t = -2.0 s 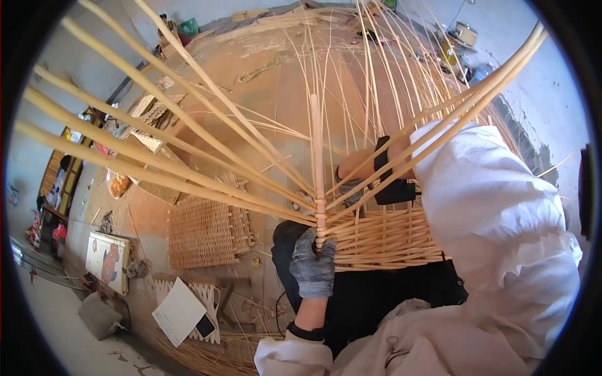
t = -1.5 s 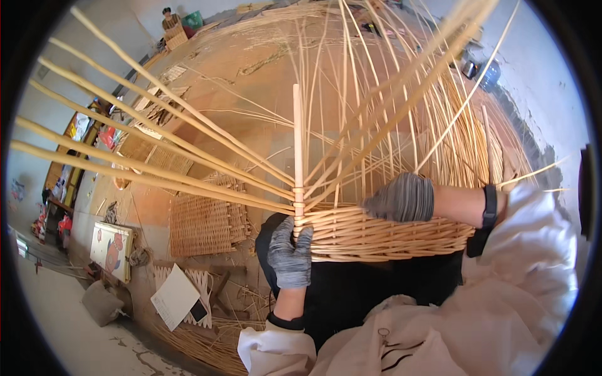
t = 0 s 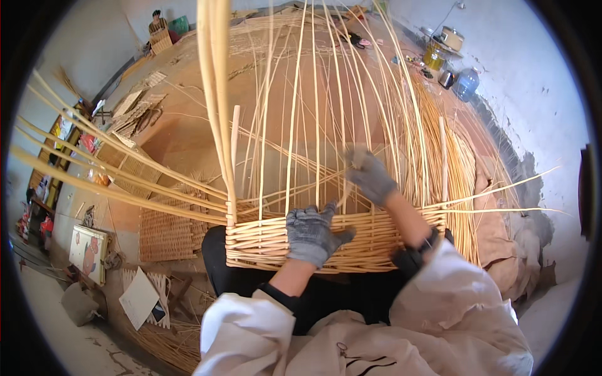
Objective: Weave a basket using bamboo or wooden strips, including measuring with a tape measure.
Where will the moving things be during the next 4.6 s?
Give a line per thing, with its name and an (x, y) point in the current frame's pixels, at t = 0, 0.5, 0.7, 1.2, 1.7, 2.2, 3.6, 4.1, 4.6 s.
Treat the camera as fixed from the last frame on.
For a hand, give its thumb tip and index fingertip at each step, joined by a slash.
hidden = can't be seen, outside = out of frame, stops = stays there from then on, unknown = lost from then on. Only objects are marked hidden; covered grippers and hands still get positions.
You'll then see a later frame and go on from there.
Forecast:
partly woven wicker basket: (339, 240) (338, 238) (338, 236) (350, 232) (330, 238) (320, 239) (328, 236) (332, 238) (338, 234)
left hand: (345, 233)/(326, 205) (336, 187)/(327, 176) (394, 233)/(375, 202) (432, 225)/(421, 198) (222, 228)/(227, 222) (220, 193)/(238, 187) (260, 217)/(248, 210) (257, 213)/(241, 212) (265, 205)/(258, 196)
right hand: (354, 173)/(352, 162) (394, 204)/(394, 201) (398, 167)/(397, 161) (433, 177)/(437, 161) (411, 208)/(412, 185) (269, 206)/(274, 195) (328, 191)/(328, 193) (326, 167)/(321, 166) (318, 190)/(308, 195)

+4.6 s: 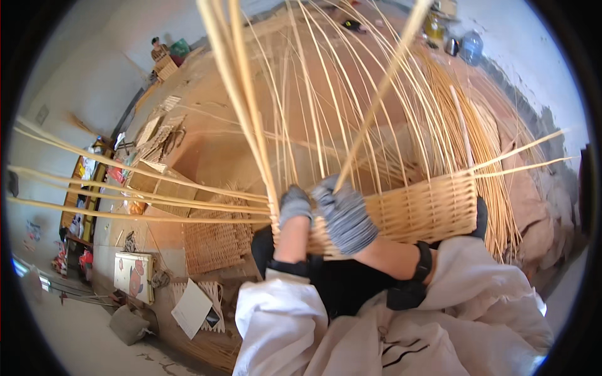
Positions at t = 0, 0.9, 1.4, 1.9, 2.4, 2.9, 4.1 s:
partly woven wicker basket: (381, 216) (384, 218) (393, 218) (400, 214) (394, 215) (388, 223) (376, 227)
left hand: (308, 198)/(300, 191) (347, 184)/(325, 190) (390, 202)/(380, 196) (392, 167)/(373, 170) (442, 178)/(420, 185) (413, 218)/(404, 194) (321, 204)/(313, 207)
right hand: (357, 176)/(349, 182) (415, 168)/(407, 162) (431, 145)/(432, 143) (464, 154)/(472, 138) (433, 127)/(433, 114) (501, 162)/(499, 161) (339, 140)/(337, 135)

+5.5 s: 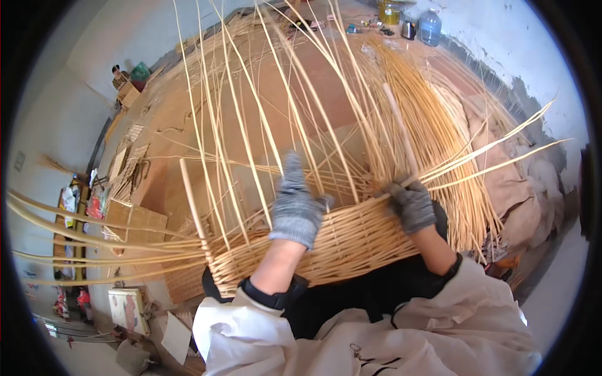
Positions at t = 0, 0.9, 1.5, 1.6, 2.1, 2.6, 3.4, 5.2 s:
partly woven wicker basket: (320, 240) (325, 233) (322, 246) (328, 247) (327, 237) (339, 236) (306, 257) (301, 256)
left hand: (305, 201)/(286, 190) (338, 192)/(316, 185) (404, 211)/(377, 183) (415, 213)/(388, 189) (455, 181)/(443, 174) (360, 186)/(359, 190) (184, 241)/(196, 240) (245, 244)/(232, 229)
right hand: (384, 187)/(387, 186) (410, 159)/(406, 158) (416, 127)/(410, 128) (446, 160)/(442, 162) (433, 146)/(425, 124) (403, 194)/(408, 179) (263, 239)/(245, 212) (236, 166)/(237, 157)

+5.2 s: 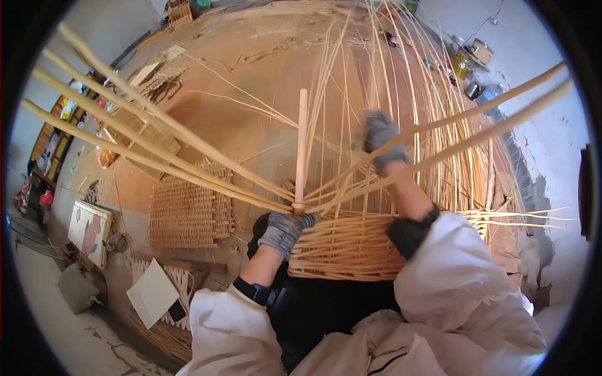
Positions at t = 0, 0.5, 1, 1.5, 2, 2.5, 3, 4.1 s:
partly woven wicker basket: (386, 243) (389, 242) (392, 239) (398, 238) (394, 246) (406, 242) (399, 244) (394, 237)
left hand: (322, 209)/(301, 187) (314, 209)/(302, 202) (324, 213)/(313, 203) (337, 188)/(323, 181) (361, 206)/(340, 203) (408, 174)/(405, 148) (404, 211)/(391, 208) (453, 235)/(447, 209)
right hand: (374, 128)/(371, 121) (424, 159)/(420, 167) (408, 188)/(408, 190) (409, 184)/(405, 187) (402, 145)/(409, 126) (453, 204)/(456, 200) (415, 161)/(417, 149) (492, 213)/(490, 209)

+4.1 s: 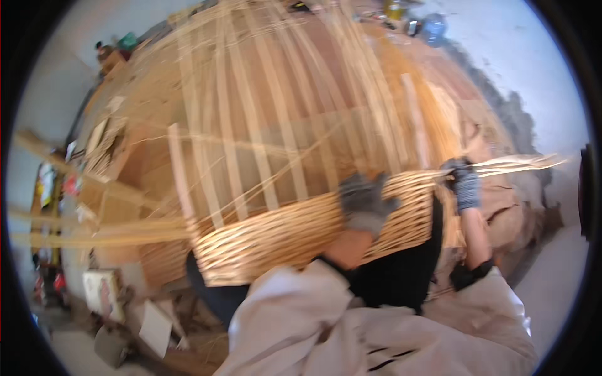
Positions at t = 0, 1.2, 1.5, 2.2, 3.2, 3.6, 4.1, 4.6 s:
partly woven wicker basket: (320, 226) (301, 241) (307, 228) (307, 235) (306, 234) (299, 238) (312, 226) (313, 225)
left hand: (383, 204)/(366, 178) (231, 232)/(220, 221) (237, 204)/(234, 208) (228, 218)/(228, 222) (250, 206)/(230, 218) (309, 225)/(288, 196) (301, 185)/(284, 186) (358, 203)/(337, 190)
right hand: (439, 158)/(435, 154) (286, 216)/(266, 209) (271, 221)/(255, 215) (296, 211)/(290, 200) (307, 163)/(302, 164) (291, 156)/(288, 134) (345, 169)/(343, 161) (401, 137)/(396, 135)

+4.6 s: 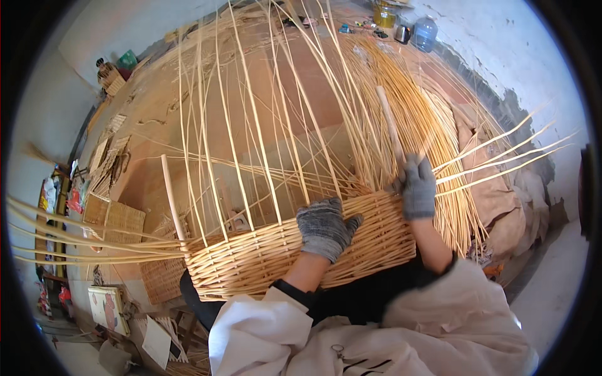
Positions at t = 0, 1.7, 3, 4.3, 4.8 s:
partly woven wicker basket: (306, 243) (308, 222) (297, 245) (285, 250) (292, 252)
left hand: (352, 219)/(330, 206) (145, 243)/(152, 240) (189, 211)/(195, 219) (220, 250)/(211, 242) (225, 240)/(215, 232)
right hand: (396, 149)/(391, 146) (417, 60)/(432, 60) (381, 142)/(389, 132) (261, 220)/(261, 216) (210, 164)/(204, 147)

